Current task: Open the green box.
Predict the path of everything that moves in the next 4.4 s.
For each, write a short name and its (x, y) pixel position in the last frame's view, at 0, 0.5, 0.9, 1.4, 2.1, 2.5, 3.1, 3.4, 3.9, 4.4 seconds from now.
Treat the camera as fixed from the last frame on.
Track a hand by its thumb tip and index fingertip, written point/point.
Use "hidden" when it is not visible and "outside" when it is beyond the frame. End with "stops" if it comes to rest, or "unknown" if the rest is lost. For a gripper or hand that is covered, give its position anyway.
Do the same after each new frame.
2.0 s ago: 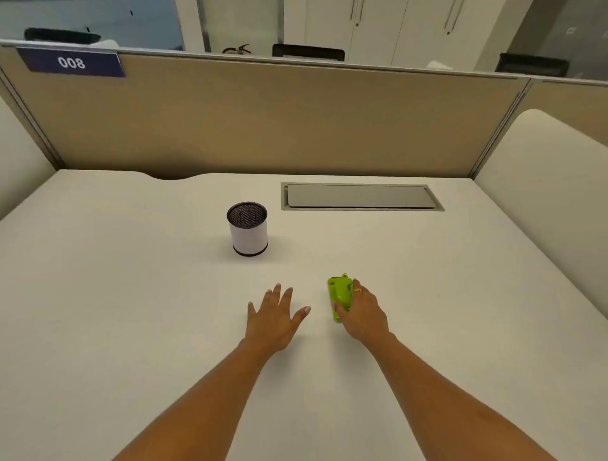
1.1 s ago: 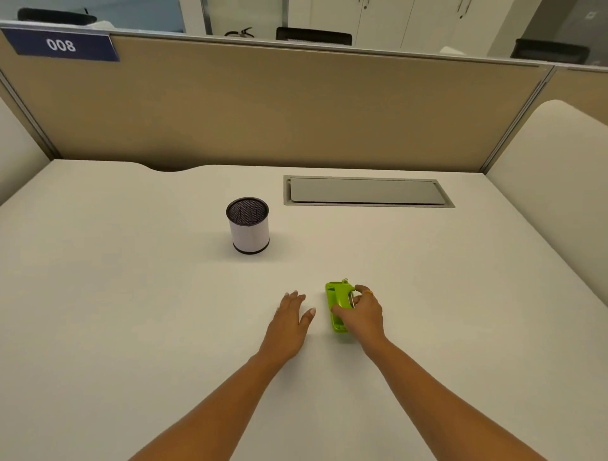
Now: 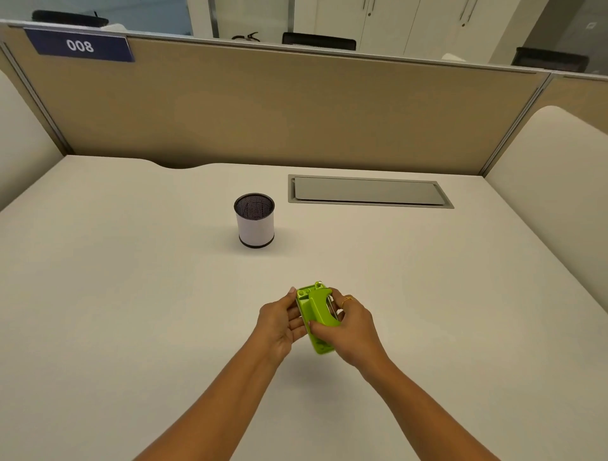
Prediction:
green hole punch: (319, 317) (316, 311) (319, 306) (322, 300) (320, 300) (320, 299) (321, 299) (318, 299) (317, 299) (321, 293)
left hand: (297, 288)/(311, 299) (294, 286)/(308, 295) (298, 282)/(314, 292) (307, 293)/(322, 295) (305, 297)/(318, 298) (304, 294)/(317, 297) (308, 300)/(319, 301) (305, 301)/(317, 301) (304, 302)/(316, 302) (310, 303)/(322, 303)
right hand: (307, 320)/(320, 287) (305, 315)/(316, 285) (309, 307)/(321, 276) (310, 296)/(325, 272) (308, 298)/(322, 272) (308, 297)/(322, 273) (308, 296)/(325, 271) (305, 297)/(321, 273) (306, 298)/(320, 273) (311, 290)/(326, 268)

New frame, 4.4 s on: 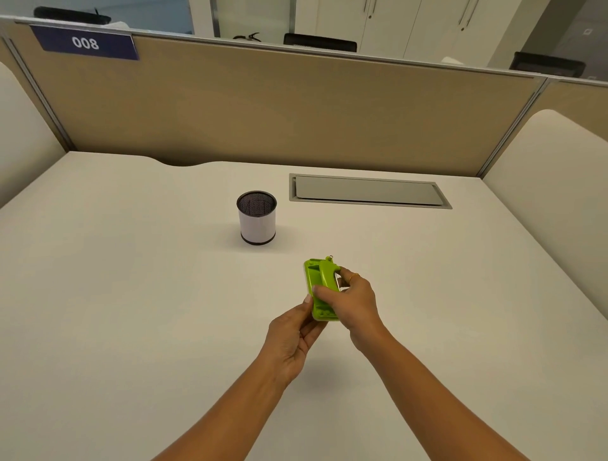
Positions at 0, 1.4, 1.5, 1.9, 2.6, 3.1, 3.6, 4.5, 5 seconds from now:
green hole punch: (323, 288) (326, 293) (324, 295) (307, 306) (301, 310) (306, 310) (312, 310) (300, 304) (298, 304)
left hand: (313, 298)/(323, 298) (313, 305)/(326, 307) (309, 297)/(326, 303) (321, 275)/(323, 285) (306, 292)/(304, 292) (317, 296)/(314, 291) (317, 298)/(321, 294) (302, 291)/(302, 287) (301, 293)/(301, 293)
right hand: (313, 285)/(328, 264) (316, 290)/(331, 269) (314, 292)/(327, 271) (290, 312)/(301, 292) (330, 282)/(326, 277) (320, 281)/(308, 284) (323, 279)/(313, 283) (316, 298)/(304, 303) (314, 302)/(306, 308)

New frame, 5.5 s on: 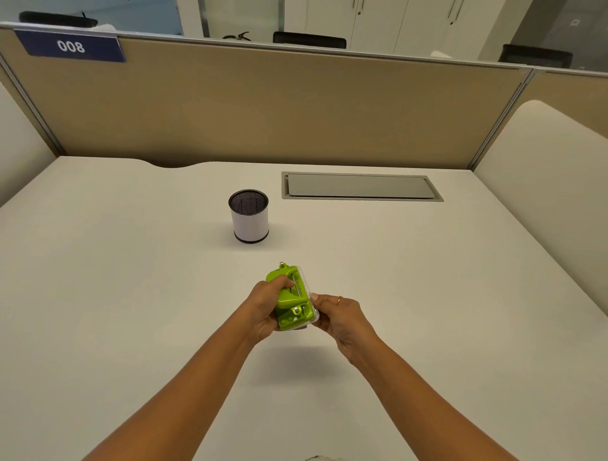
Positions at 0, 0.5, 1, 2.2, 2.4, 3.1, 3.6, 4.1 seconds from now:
green hole punch: (292, 298) (294, 297) (295, 294) (290, 291) (290, 291) (295, 284) (312, 269) (315, 270)
transparent plastic tray: (313, 306) (312, 300) (314, 296) hidden hidden (290, 298) (296, 293) (295, 295)
left hand: (294, 287)/(294, 287) (296, 286)/(298, 286) (296, 269)/(301, 275) (269, 257)/(302, 270) (270, 256)/(303, 271) (269, 256)/(299, 269) (267, 257)/(296, 273) (264, 259)/(292, 273)
right hand: (310, 295)/(299, 300) (314, 289)/(304, 297) (317, 285)/(309, 290) (287, 300)/(298, 280) (288, 300)/(298, 281) (293, 291)/(303, 276) (317, 275)/(317, 277) (326, 269)/(327, 275)

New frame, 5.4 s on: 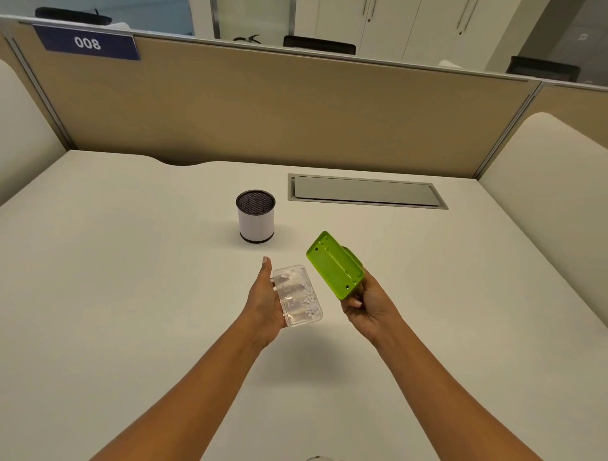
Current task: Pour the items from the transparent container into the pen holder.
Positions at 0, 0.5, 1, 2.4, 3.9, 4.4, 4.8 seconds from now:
green hole punch: (335, 265) (343, 278) (340, 292) stops
left hand: (270, 259)/(296, 276) (265, 260)/(291, 279) (260, 260)/(285, 279) (265, 262)/(293, 279) (257, 243)/(293, 247) (265, 240)/(289, 238) (277, 247)/(285, 235)
right hand: (345, 267)/(346, 264) (347, 286)/(351, 281) (342, 297)/(351, 288) (303, 283)/(298, 295) (299, 290)/(289, 300) (300, 286)/(292, 296) (300, 287)/(291, 295)

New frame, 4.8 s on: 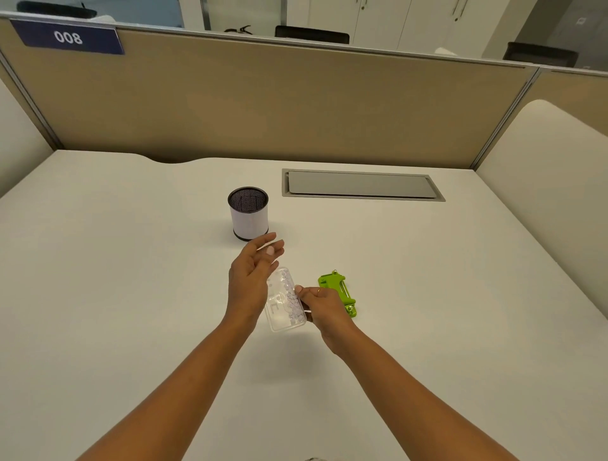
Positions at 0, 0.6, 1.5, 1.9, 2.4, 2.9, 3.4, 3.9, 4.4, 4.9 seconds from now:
transparent plastic tray: (284, 299) (281, 287) (252, 198) (245, 184) (245, 186) (248, 192) (246, 187) stops
left hand: (269, 247)/(276, 233) (269, 283)/(268, 276) (242, 199)/(242, 196) (236, 179)/(234, 179) (238, 186)/(234, 178) (234, 191)/(236, 185) (237, 187)/(235, 178) (236, 188)/(235, 180) (235, 188)/(235, 180) (232, 184)/(236, 176)
right hand: (295, 286)/(286, 294) (295, 277)/(292, 287) (263, 192)/(264, 196) (256, 181)/(257, 185) (259, 183)/(258, 182) (264, 191)/(258, 185) (253, 178)/(259, 173) (252, 170)/(254, 169) (256, 189)/(255, 176) (258, 194)/(257, 191)

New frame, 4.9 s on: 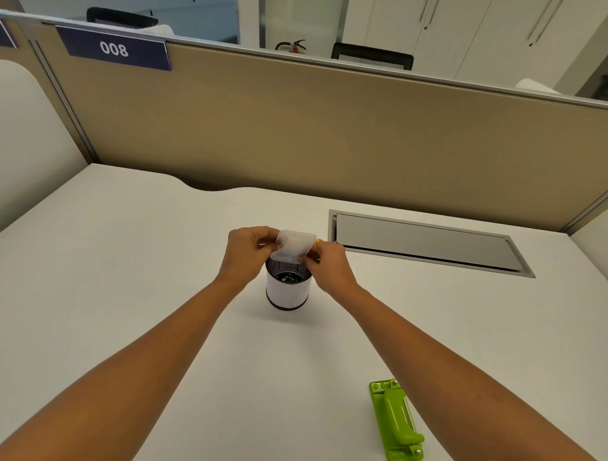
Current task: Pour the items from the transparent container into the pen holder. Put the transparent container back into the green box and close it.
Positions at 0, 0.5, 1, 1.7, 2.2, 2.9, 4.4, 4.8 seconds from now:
green hole punch: (396, 420) (396, 420) (396, 420) (396, 420) (396, 420) (396, 420) (396, 420) (389, 408)
transparent plastic tray: (294, 246) (291, 247) (290, 238) (289, 235) (283, 227) (283, 236) (337, 396) (339, 417)
left hand: (274, 244)/(280, 233) (273, 243)/(279, 236) (274, 236)/(276, 227) (273, 232)/(273, 223) (272, 233)/(267, 218) (271, 238)/(265, 222) (305, 370)/(359, 388) (311, 392)/(353, 388)
right hand: (303, 256)/(302, 249) (302, 251)/(302, 253) (301, 259)/(297, 236) (298, 250)/(299, 242) (310, 256)/(306, 237) (293, 251)/(296, 238) (350, 425)/(341, 402) (403, 413)/(397, 404)

